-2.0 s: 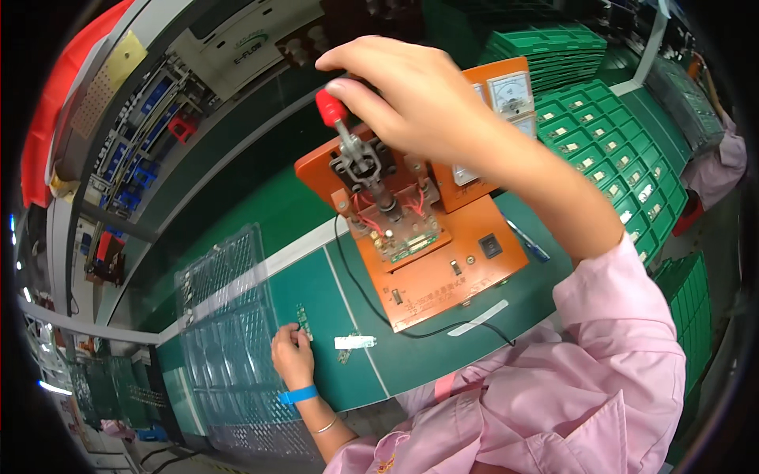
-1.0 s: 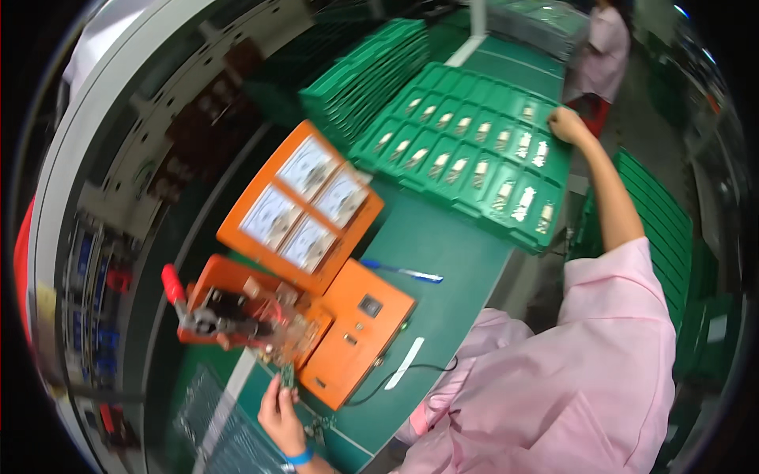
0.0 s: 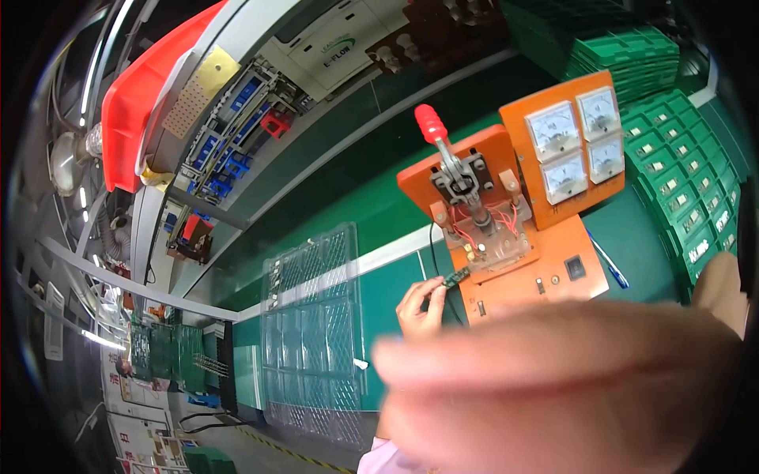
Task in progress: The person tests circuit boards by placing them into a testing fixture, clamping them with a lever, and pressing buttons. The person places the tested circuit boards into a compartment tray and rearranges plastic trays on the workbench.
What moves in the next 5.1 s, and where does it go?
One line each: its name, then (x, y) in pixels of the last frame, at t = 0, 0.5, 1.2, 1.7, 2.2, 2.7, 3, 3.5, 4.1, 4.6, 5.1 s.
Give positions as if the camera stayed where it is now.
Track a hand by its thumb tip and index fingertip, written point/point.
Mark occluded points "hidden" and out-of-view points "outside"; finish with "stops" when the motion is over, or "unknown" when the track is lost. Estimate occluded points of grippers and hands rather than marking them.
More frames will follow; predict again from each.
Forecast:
red-handled clamp lever: (431, 123) (431, 123) (431, 123) (431, 123) (431, 123) (431, 123) (431, 123) (431, 123) (431, 123) (431, 123) (392, 98)
small green circuit board: (457, 277) (454, 275) (444, 268) (439, 272) (434, 277) (438, 273) (440, 271) (438, 275) (500, 258) (501, 261) (508, 259)
left hand: (444, 290)/(439, 279) (439, 290)/(437, 280) (425, 286)/(422, 276) (438, 300)/(432, 283) (431, 286)/(428, 278) (431, 283)/(428, 275) (428, 286)/(424, 278) (424, 292)/(422, 283) (480, 279)/(482, 272) (482, 292)/(486, 274) (458, 305)/(465, 293)
right hand: (441, 377)/(418, 333) (414, 376)/(393, 338) (439, 362)/(419, 317) (453, 349)/(429, 302) (420, 361)/(386, 316) (456, 326)/(422, 276) (464, 339)/(417, 291) (586, 326)/(541, 295) (569, 269)/(560, 250) (527, 282)/(524, 254) (406, 125)/(407, 115)

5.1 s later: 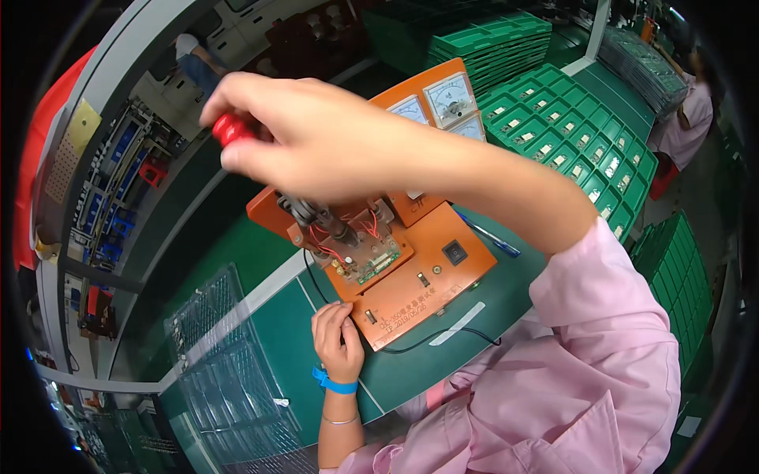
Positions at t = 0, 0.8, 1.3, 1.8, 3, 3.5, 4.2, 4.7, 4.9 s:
red-handled clamp lever: (232, 130) (353, 265) (353, 265) (353, 265) (353, 265) (353, 265) (353, 265) (270, 139) (268, 150)
small green circuit board: hidden hidden hidden hidden hidden hidden hidden (334, 366) (322, 348)
left hand: (349, 320)/(352, 307) (357, 320)/(361, 309) (359, 316)/(361, 304) (356, 313)/(356, 300) (350, 294)/(351, 281) (345, 296)/(351, 282) (350, 286)/(353, 271) (329, 355)/(330, 344) (323, 355)/(320, 345)
right hand: (247, 155)/(251, 144) (433, 271)/(435, 265) (394, 271)/(391, 258) (376, 275)/(361, 263) (425, 271)/(415, 263) (428, 277)/(417, 271) (430, 258)/(414, 236) (259, 115)/(248, 104) (316, 212)/(301, 199)

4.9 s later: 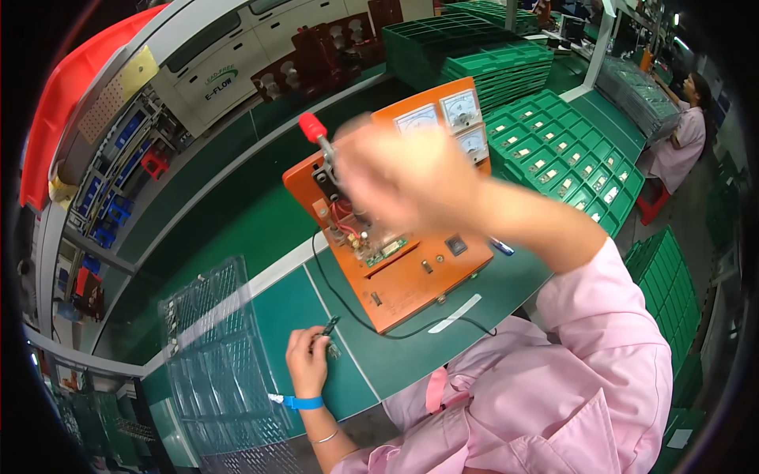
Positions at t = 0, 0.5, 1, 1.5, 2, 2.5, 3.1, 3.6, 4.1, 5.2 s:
small green circuit board: (387, 250) (523, 172) (578, 139) (585, 139) (598, 140) stops
small green circuit board: (330, 326) (300, 313) (292, 316) (386, 254) (399, 241) (403, 235) stops
left hand: (324, 341)/(322, 330) (291, 325)/(287, 318) (275, 333)/(275, 326) (358, 276)/(356, 271) (377, 271)/(374, 263) (365, 289)/(364, 269) (367, 299)/(371, 289) (363, 301)/(368, 293) (365, 298)/(369, 291) (360, 273)/(367, 262)
right hand: (357, 178)/(345, 165) (441, 220)/(437, 216) (577, 137)/(575, 139) (544, 167)/(534, 148) (438, 256)/(432, 238) (410, 224)/(415, 210) (458, 274)/(440, 255) (443, 261)/(444, 258) (394, 252)/(389, 236) (428, 276)/(419, 262)

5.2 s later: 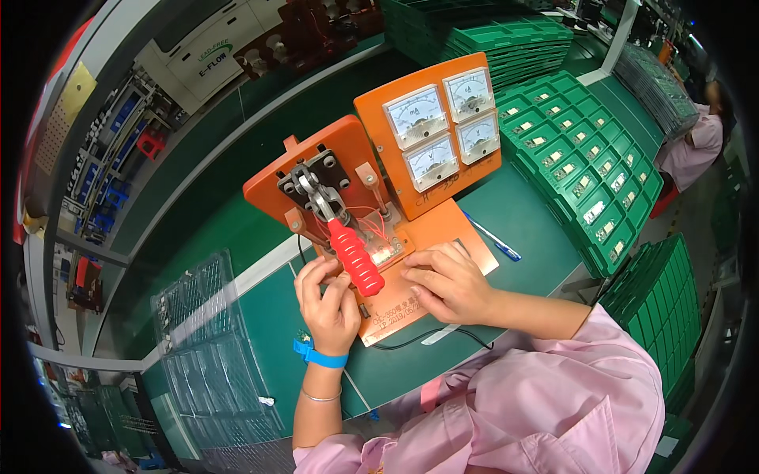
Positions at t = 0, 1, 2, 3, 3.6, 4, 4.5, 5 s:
red-handled clamp lever: (356, 258) (356, 258) (356, 258) (277, 120) (357, 257) stops
small green circuit board: (304, 339) (312, 318) (347, 286) (380, 257) stops
left hand: (342, 283)/(349, 273) (316, 330)/(301, 316) (318, 304)/(321, 297) (331, 306)/(331, 296) (354, 313)/(356, 305) (353, 314)/(355, 306) (354, 313)/(354, 304) (341, 283)/(343, 267)
right hand: (417, 287)/(406, 273) (382, 300)/(378, 285) (591, 130)/(589, 123) (298, 127)/(313, 121) (433, 275)/(426, 263) (432, 275)/(433, 268) (376, 271)/(363, 257) (405, 293)/(398, 281)

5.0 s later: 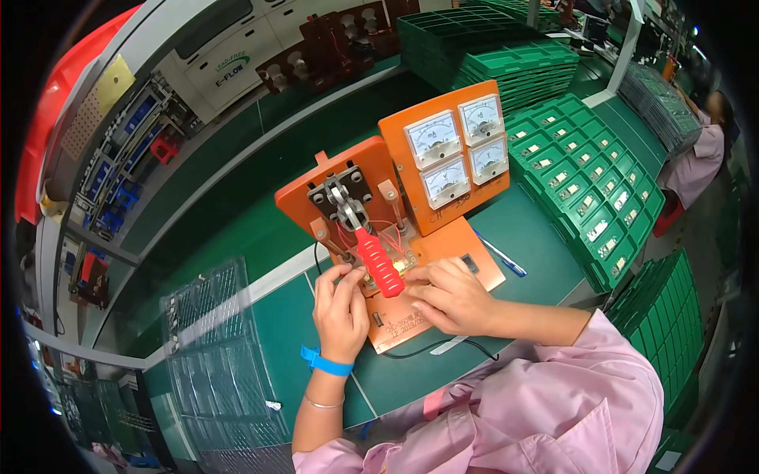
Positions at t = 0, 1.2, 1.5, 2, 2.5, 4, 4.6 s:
red-handled clamp lever: (379, 264) (305, 140) stops
small green circuit board: (401, 265) (401, 265) (380, 270) (614, 154) hidden hidden hidden
clear plastic tray: (219, 371) (219, 371) (219, 371) (219, 371) (219, 371) (219, 371) (204, 431)
bunch of small circuit boards: (172, 320) (172, 320) (172, 320) (172, 320) (172, 320) (179, 309) (195, 338)
left hand: (356, 293)/(359, 277) (358, 312)/(354, 297) (343, 311)/(334, 292) (328, 303)/(322, 287) (263, 290)/(257, 276) (186, 343)/(174, 314) (207, 369)/(188, 345)
right hand: (417, 304)/(411, 292) (298, 127)/(296, 109) (377, 300)/(377, 296) (614, 161)/(610, 153) (603, 168)/(596, 156) (430, 394)/(403, 395) (332, 428)/(303, 427)

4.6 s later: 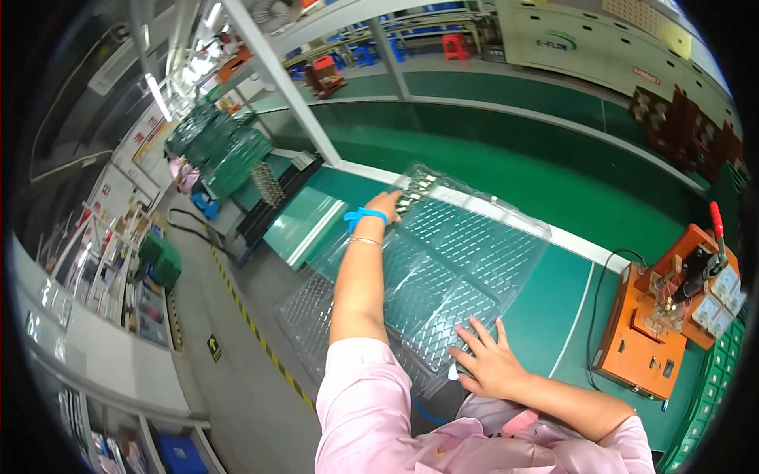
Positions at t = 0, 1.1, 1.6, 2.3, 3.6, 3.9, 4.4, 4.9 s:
clear plastic tray: (421, 278) (456, 269) (494, 271) (431, 287) (347, 221) stops
bunch of small circuit boards: (412, 194) (386, 208) (437, 188) (558, 297) (558, 297) (558, 297) (558, 297) (557, 289)
left hand: (394, 223)/(399, 192) (385, 218)/(387, 199) (433, 206)/(429, 188) (515, 334)/(519, 287) (265, 299)/(271, 287) (258, 323)/(255, 317) (530, 300)/(538, 280) (550, 302)/(557, 265)
right hand: (464, 376)/(450, 352) (447, 387)/(439, 374) (443, 374)/(439, 366) (442, 367)/(436, 352) (466, 382)/(460, 372) (495, 420)/(491, 412) (570, 439)/(570, 431) (600, 422)/(600, 417)

